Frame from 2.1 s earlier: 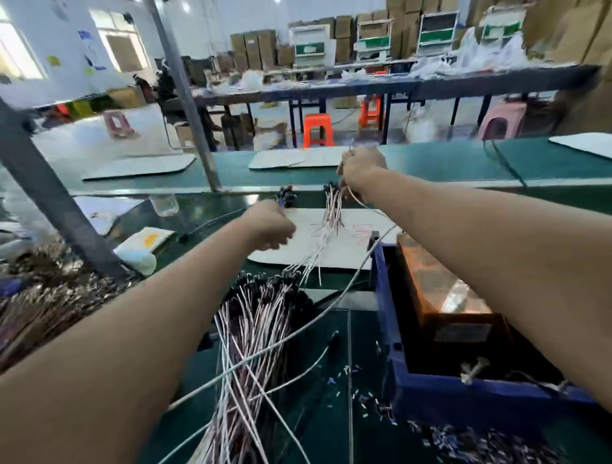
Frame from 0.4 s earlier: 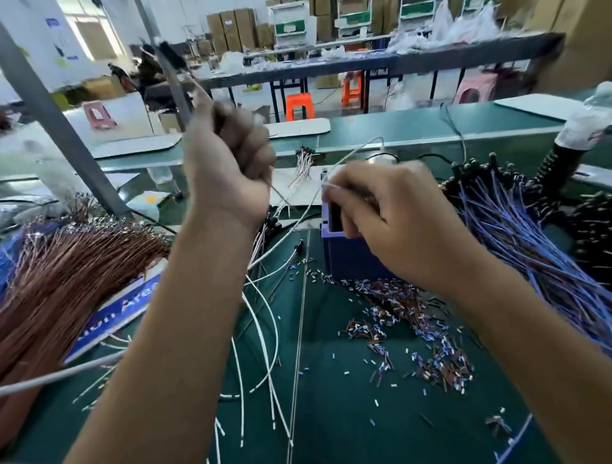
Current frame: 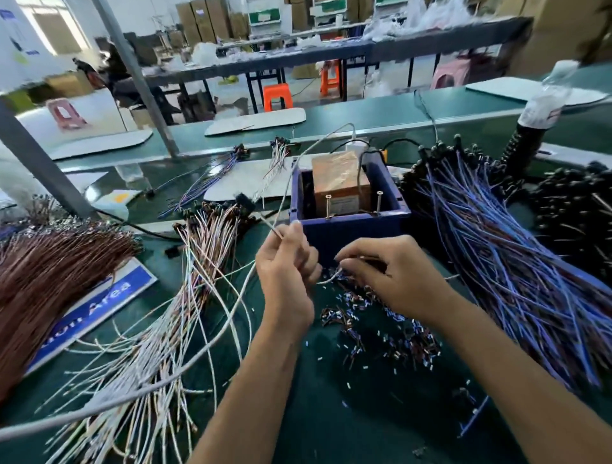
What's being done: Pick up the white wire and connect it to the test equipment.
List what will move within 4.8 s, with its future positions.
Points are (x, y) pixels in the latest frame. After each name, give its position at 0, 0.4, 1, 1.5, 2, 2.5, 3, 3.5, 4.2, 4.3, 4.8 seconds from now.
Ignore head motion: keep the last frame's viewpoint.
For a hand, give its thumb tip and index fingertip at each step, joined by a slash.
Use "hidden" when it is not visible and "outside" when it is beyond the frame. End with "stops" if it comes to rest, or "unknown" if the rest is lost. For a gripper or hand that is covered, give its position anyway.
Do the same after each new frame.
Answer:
white wire with black lamp: (323, 281) (324, 267) (374, 263) (358, 272) (357, 281) (361, 267) (347, 258) (350, 283) (355, 338) (354, 337) (355, 318)
left hand: (299, 225)/(295, 250) (260, 220)/(268, 243) (360, 278)/(356, 275) (374, 289)/(357, 275) (370, 280)/(359, 277) (356, 264)/(355, 280) (328, 249)/(329, 265) (340, 245)/(346, 262) (350, 252)/(353, 271) (346, 251)/(351, 267) (336, 240)/(343, 259)
right hand: (343, 257)/(339, 259) (344, 274)/(342, 289) (363, 263)/(364, 266) (366, 258)/(372, 273) (360, 254)/(376, 280) (368, 253)/(371, 272) (405, 248)/(386, 263) (368, 273)/(360, 302) (362, 254)/(359, 261) (369, 243)/(369, 252) (340, 286)/(342, 278)

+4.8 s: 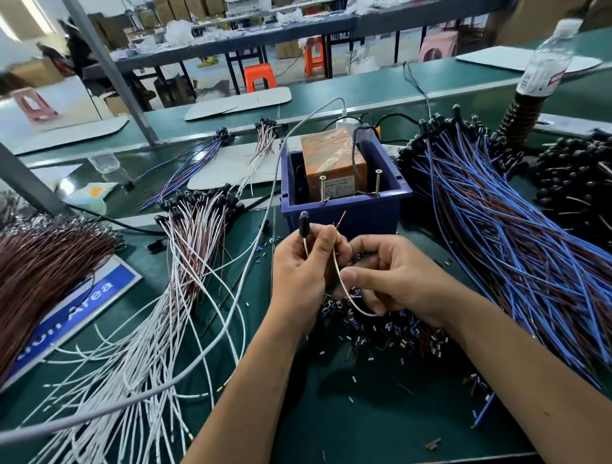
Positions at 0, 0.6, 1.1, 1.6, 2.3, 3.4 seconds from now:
white wire with black lamp: (358, 308) (346, 285) (353, 288) (358, 287) (373, 271) (365, 276)
left hand: (332, 225)/(342, 245) (290, 217)/(300, 227) (312, 195)/(321, 217) (312, 199)/(323, 219) (318, 207)/(322, 210) (316, 213)/(320, 210)
right hand: (339, 274)/(341, 265) (369, 232)/(356, 241) (380, 220)/(366, 236) (392, 218)/(379, 238) (432, 183)/(417, 188) (396, 201)/(386, 193)

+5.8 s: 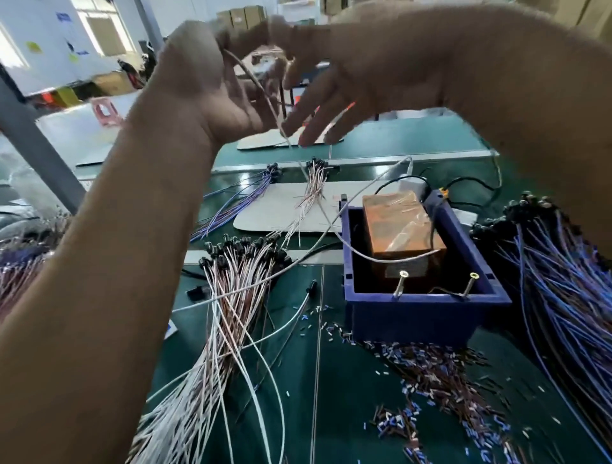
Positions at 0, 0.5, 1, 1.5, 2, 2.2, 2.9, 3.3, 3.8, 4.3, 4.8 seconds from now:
white wire with black lamp: (268, 337) (268, 337) (268, 337) (288, 321) (308, 306) (317, 312) (309, 300) (316, 324) (281, 317) (427, 361) (444, 352)

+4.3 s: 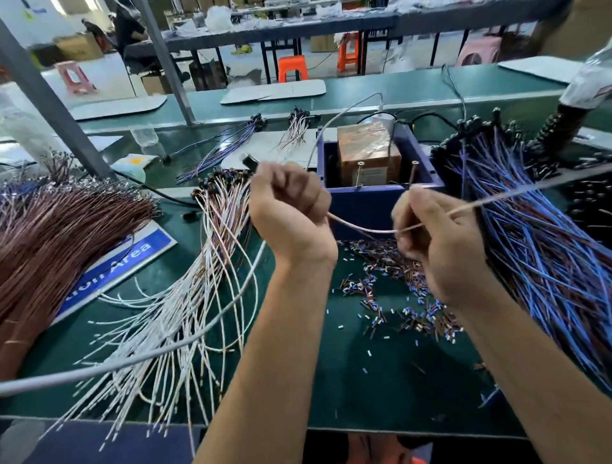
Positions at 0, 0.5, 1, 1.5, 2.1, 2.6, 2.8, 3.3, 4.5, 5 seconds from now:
white wire with black lamp: (378, 232) (395, 235) (415, 228) (418, 229) (430, 228) (372, 317) (359, 355) (328, 340) (360, 333) (368, 308)
left hand: (284, 167)/(284, 187) (354, 202)/(338, 230) (402, 243)/(387, 241) (398, 229)/(399, 242) (393, 232)/(393, 250) (368, 212)/(379, 225) (386, 219)/(393, 237) (371, 215)/(379, 231) (365, 208)/(376, 221) (332, 195)/(333, 206)
right hand: (410, 188)/(396, 225) (411, 206)/(392, 227) (438, 193)/(405, 213) (434, 196)/(402, 204) (460, 195)/(449, 193) (412, 219)/(392, 234) (368, 270)/(360, 294) (399, 213)/(375, 245) (374, 236)/(373, 245) (415, 210)/(403, 225)

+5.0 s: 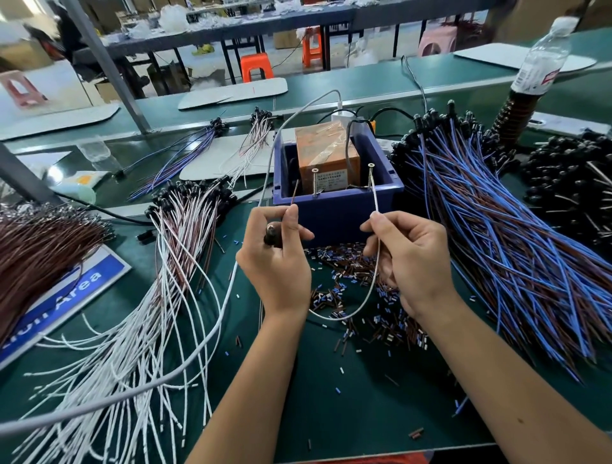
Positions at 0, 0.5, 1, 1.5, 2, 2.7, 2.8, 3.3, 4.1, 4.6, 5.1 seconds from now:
white wire with black lamp: (339, 319) (342, 318) (340, 317) (527, 291) outside outside outside hidden hidden hidden hidden
white wire with black lamp: hidden hidden hidden hidden hidden hidden hidden hidden (225, 328) (246, 321) (238, 330)
left hand: (288, 205)/(290, 217) (296, 209)/(304, 209) (288, 210)/(295, 208) (521, 133)/(541, 145) outside outside outside outside (183, 223)/(179, 222) (184, 212)/(184, 203) (188, 223)/(180, 222)
right hand: (376, 214)/(364, 231) (377, 216)/(367, 234) (373, 217)/(365, 235) (611, 163)/(588, 186) outside outside outside outside (190, 263)/(209, 268) (206, 269)/(221, 280) (209, 252)/(228, 274)

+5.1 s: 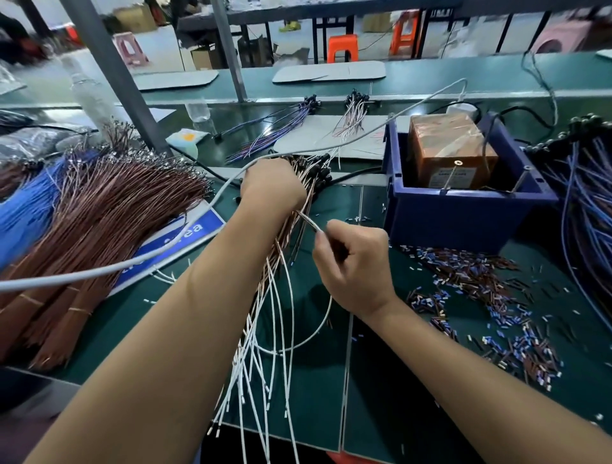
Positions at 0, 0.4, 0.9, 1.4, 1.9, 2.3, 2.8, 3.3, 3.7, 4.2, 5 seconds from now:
white wire with black lamp: (327, 311) (333, 305) (376, 327) (426, 337) (429, 288) (530, 267) (448, 266) (452, 250) (463, 220) (446, 273) (420, 384)
left hand: (289, 195)/(284, 193) (294, 196)/(302, 203) (328, 230)/(326, 237) (348, 173)/(316, 227) (350, 114)/(380, 138) (387, 65)/(407, 107) (444, 237)/(433, 251) (423, 244)/(415, 266) (415, 227)/(422, 252) (403, 209)/(420, 226) (450, 244)/(463, 271)
right hand: (321, 228)/(339, 254) (357, 203)/(347, 232) (330, 200)/(323, 244) (377, 214)/(377, 235) (415, 193)/(406, 219) (490, 178)/(484, 193) (462, 232)/(464, 235) (476, 227)/(473, 233) (477, 222)/(447, 262) outside/(594, 242) (501, 213)/(434, 214)

